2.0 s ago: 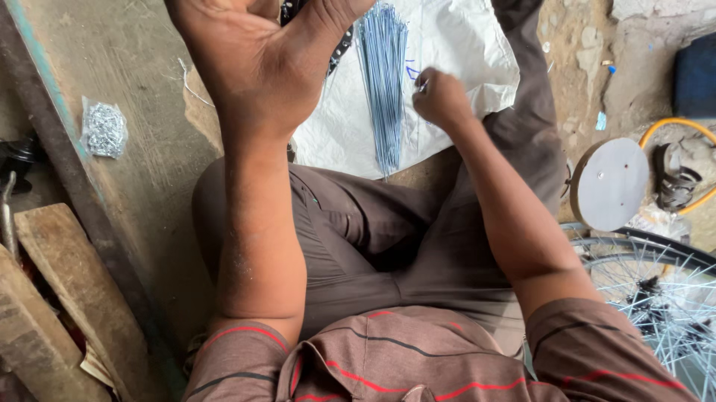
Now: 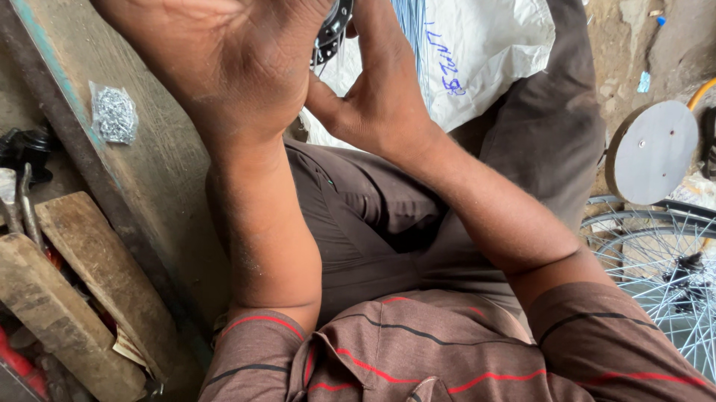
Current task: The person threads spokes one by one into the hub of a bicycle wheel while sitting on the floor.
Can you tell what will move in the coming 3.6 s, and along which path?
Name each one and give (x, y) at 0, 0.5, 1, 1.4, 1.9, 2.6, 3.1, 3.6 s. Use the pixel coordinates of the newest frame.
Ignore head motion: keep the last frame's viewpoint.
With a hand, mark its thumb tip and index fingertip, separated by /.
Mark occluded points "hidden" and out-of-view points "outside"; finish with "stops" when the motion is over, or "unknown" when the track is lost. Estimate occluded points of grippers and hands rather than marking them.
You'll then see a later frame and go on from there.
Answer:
black bicycle hub with spokes: (332, 33) (331, 34) (303, 14) outside outside (431, 21) (416, 39) (368, 39)
right hand: (291, 77)/outside (307, 82)/outside (390, 99)/(391, 99) (498, 61)/(476, 73) (534, 87)/(509, 89) (406, 108)/(416, 124) (377, 114)/(383, 113) (458, 146)/(453, 128)

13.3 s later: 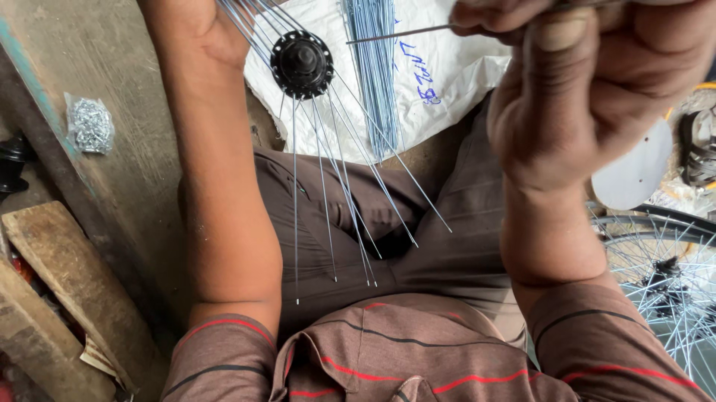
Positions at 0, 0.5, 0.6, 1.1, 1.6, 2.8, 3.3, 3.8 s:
black bicycle hub with spokes: hidden hidden hidden (342, 71) (346, 66) hidden hidden (283, 98)
thin metal spoke: (431, 30) (388, 36) (354, 49) hidden hidden hidden hidden hidden
small bunch of metal spokes: hidden hidden hidden hidden hidden (425, 47) (388, 47) (438, 40)
right hand: outside outside (417, 15)/(408, 10) (417, 37)/(403, 3) (384, 117)/(338, 165) (444, 13)/(437, 9) (441, 25)/(458, 4) (402, 65)/(398, 46)

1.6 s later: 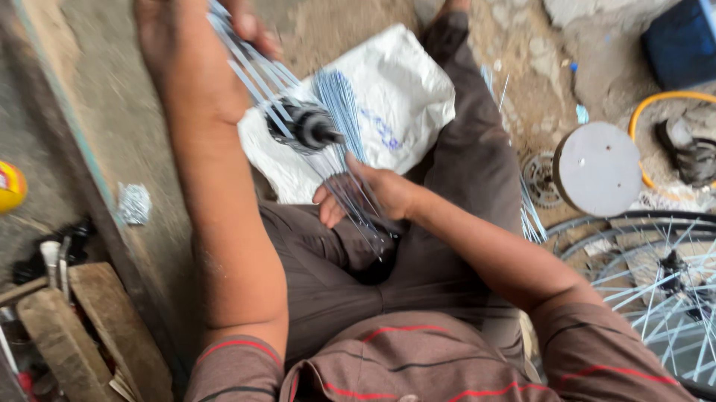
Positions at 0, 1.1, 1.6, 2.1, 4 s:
black bicycle hub with spokes: (302, 125) hidden hidden (275, 165) (299, 152)
small bunch of metal spokes: hidden (375, 104) (331, 107) (354, 93) (372, 92)
right hand: (348, 159)/(319, 205) (382, 78)/(377, 76) (361, 84)/(369, 69) (336, 114)/(329, 103) (364, 97)/(366, 90)

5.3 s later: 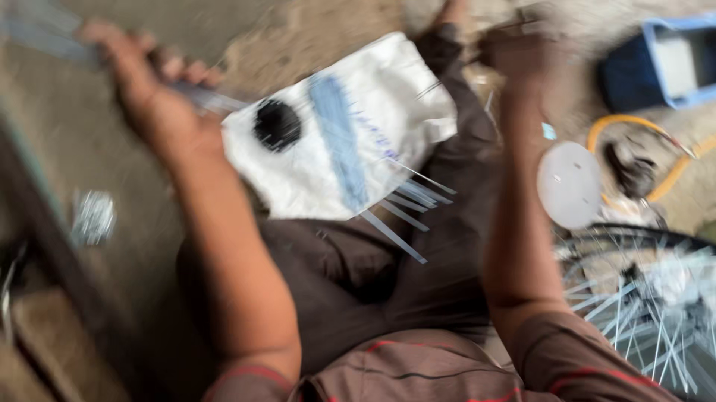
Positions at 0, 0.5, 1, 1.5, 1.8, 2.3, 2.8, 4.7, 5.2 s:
black bicycle hub with spokes: (276, 124) (287, 108) (289, 106) (290, 106) (289, 107) (294, 110) (281, 128) hidden (411, 207)
small bunch of metal spokes: hidden (420, 138) (412, 128) (347, 120) (421, 116) (333, 123) hidden hidden hidden
left hand: (92, 36)/(147, 50) (104, 21)/(155, 42) (119, 33)/(173, 50) (114, 31)/(171, 51) (114, 29)/(170, 51) (131, 30)/(177, 49) (110, 33)/(162, 46) unknown
right hand: (504, 48)/(497, 40) (363, 143)/(375, 131) (353, 135)/(363, 123) (343, 147)/(340, 136) (367, 121)/(369, 113) (344, 122)/(342, 103) (406, 99)/(403, 97) (365, 142)/(339, 101) (368, 136)/(345, 129)

